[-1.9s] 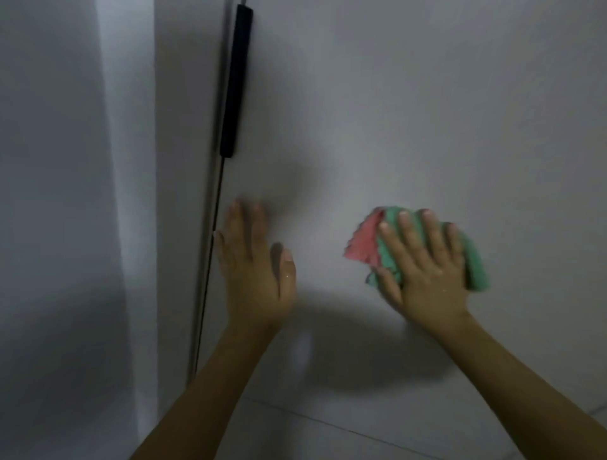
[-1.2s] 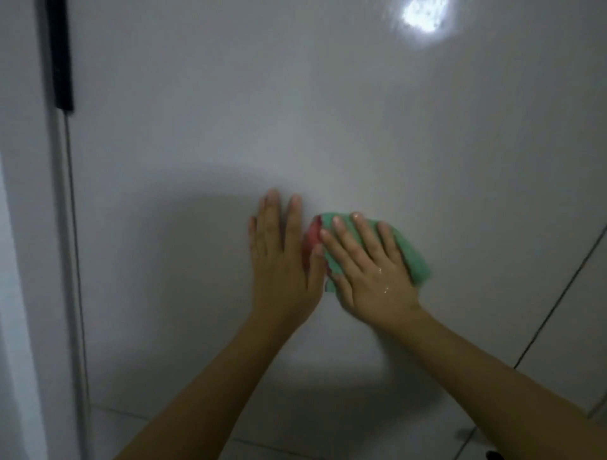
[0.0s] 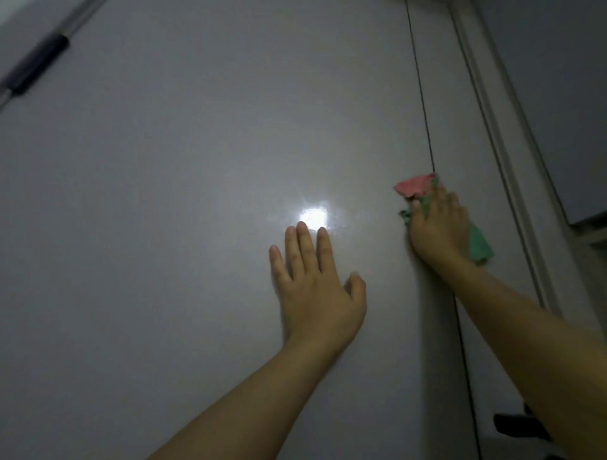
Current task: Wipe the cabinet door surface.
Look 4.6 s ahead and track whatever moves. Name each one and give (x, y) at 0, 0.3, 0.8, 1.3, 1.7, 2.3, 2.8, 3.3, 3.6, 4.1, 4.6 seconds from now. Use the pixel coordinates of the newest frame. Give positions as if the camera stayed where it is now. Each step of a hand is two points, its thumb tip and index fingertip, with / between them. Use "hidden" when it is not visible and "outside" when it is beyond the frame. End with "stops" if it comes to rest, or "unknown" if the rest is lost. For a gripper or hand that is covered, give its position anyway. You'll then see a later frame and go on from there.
green and pink cleaning cloth: (436, 216) (485, 235) (512, 278) (426, 321) (445, 379) outside outside (155, 442) (132, 317) outside outside
left hand: (353, 267)/(316, 220) (363, 269)/(320, 221) (358, 301)/(325, 247) (374, 351)/(332, 286) (387, 415)/(346, 331) (392, 459)/(363, 378) outside/(229, 397) outside/(24, 375) outside outside outside
right hand: (416, 202)/(434, 183) (462, 219)/(478, 199) (487, 259)/(516, 243) (390, 295)/(424, 265) (411, 365)/(430, 321) outside outside outside/(110, 397) (71, 314)/(118, 266) outside outside

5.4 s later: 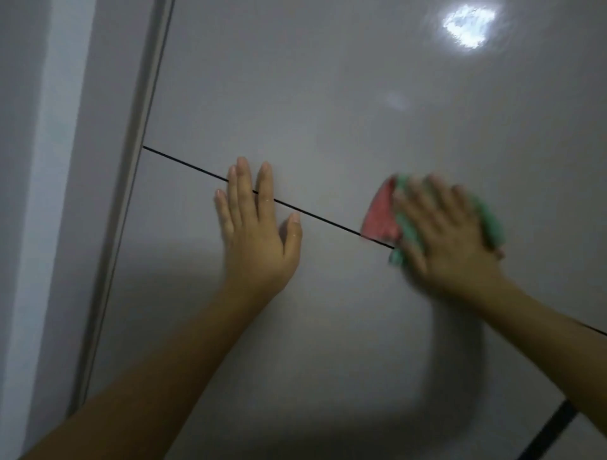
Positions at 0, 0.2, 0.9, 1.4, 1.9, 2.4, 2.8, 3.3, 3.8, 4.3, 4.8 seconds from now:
green and pink cleaning cloth: (429, 218) (441, 207) (596, 268) outside outside (589, 382) (538, 328) (376, 248) (246, 212) (201, 206) (200, 263)
left hand: (291, 209)/(260, 165) (342, 206)/(316, 159) (516, 230)/(498, 172) (571, 273)/(557, 217) (576, 272)/(563, 215) (504, 322)/(500, 274) (407, 321)/(397, 273) (283, 303)/(262, 261) (194, 314)/(168, 275) (157, 316)/(123, 286) (156, 343)/(125, 313)
right hand: (400, 227)/(400, 185) (403, 213)/(418, 169) (557, 266)/(568, 224) outside outside (566, 357)/outside (512, 312)/(559, 293) (351, 255)/(364, 216) (229, 226)/(226, 184) (179, 220)/(173, 176) (184, 283)/(166, 249)

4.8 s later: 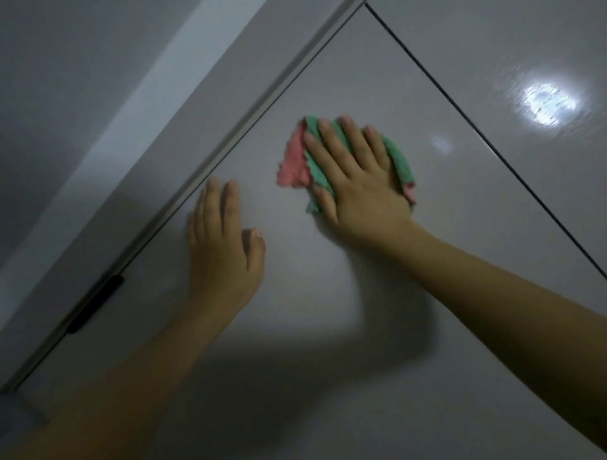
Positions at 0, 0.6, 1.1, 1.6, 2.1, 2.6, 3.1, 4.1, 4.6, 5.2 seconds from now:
green and pink cleaning cloth: (343, 163) (309, 204) (303, 270) (358, 282) (454, 308) (432, 400) (446, 395) outside outside outside
left hand: (255, 228)/(230, 182) (227, 262)/(201, 217) (205, 274)/(179, 237) (251, 306)/(231, 260) (335, 357)/(324, 303) (376, 395)/(370, 344) (405, 410)/(393, 359) (494, 453)/(506, 409) outside/(498, 423) (387, 449)/(396, 394)
right hand: (315, 177)/(314, 131) (281, 218)/(275, 177) (279, 283)/(265, 248) (335, 293)/(324, 254) (431, 310)/(443, 270) (414, 402)/(443, 379) (437, 399)/(473, 384) outside outside outside

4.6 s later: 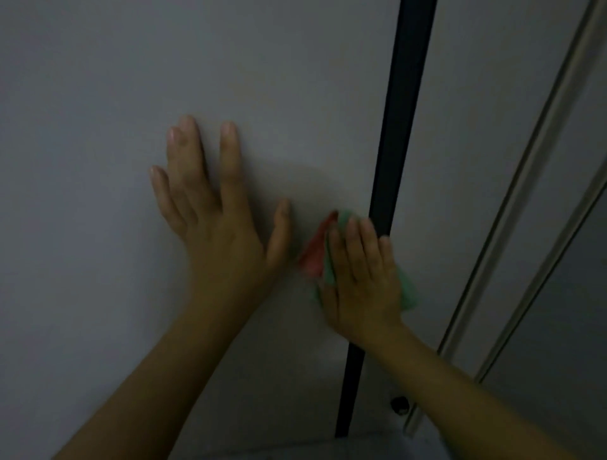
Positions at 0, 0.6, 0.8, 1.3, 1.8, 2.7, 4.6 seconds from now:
green and pink cleaning cloth: (353, 264) (298, 279) (284, 227) (92, 247) outside outside (58, 419)
left hand: (281, 193)/(216, 123) (137, 280)/(87, 218) (94, 294)/(45, 230) outside outside outside outside
right hand: (319, 266)/(336, 218) (285, 279)/(278, 239) (250, 214)/(284, 156) (63, 244)/(8, 199) outside outside outside

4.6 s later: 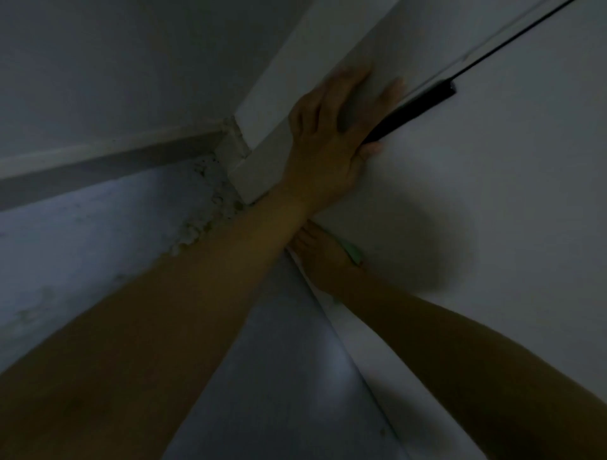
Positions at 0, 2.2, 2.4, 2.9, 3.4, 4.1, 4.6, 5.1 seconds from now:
green and pink cleaning cloth: (345, 249) (418, 387) (391, 360) outside (431, 345) (462, 416) (414, 401) outside
left hand: (383, 131)/(381, 82) (424, 239)/(391, 185) (430, 257)/(409, 204) (443, 283)/(420, 232) (435, 289)/(416, 239) (438, 306)/(416, 256) (448, 356)/(430, 310) (463, 385)/(430, 342)
right hand: (295, 281)/(271, 277) (371, 373)/(354, 347) (346, 341)/(356, 314) (585, 382)/outside (430, 351)/(433, 322) (468, 416)/(465, 387) (377, 389)/(375, 354) outside

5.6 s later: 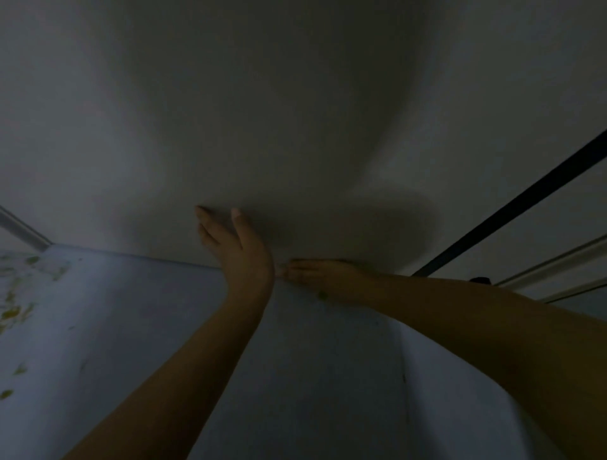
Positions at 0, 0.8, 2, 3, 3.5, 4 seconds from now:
green and pink cleaning cloth: (308, 273) (473, 149) outside (559, 233) (447, 270) (370, 295)
left hand: (232, 211)/(198, 208) (279, 194)/(244, 200) (535, 150)/(383, 182) (500, 146)/(378, 172) unknown
right hand: (306, 279)/(287, 254) (449, 137)/(535, 69) (592, 153)/outside (601, 192)/(605, 186) unknown

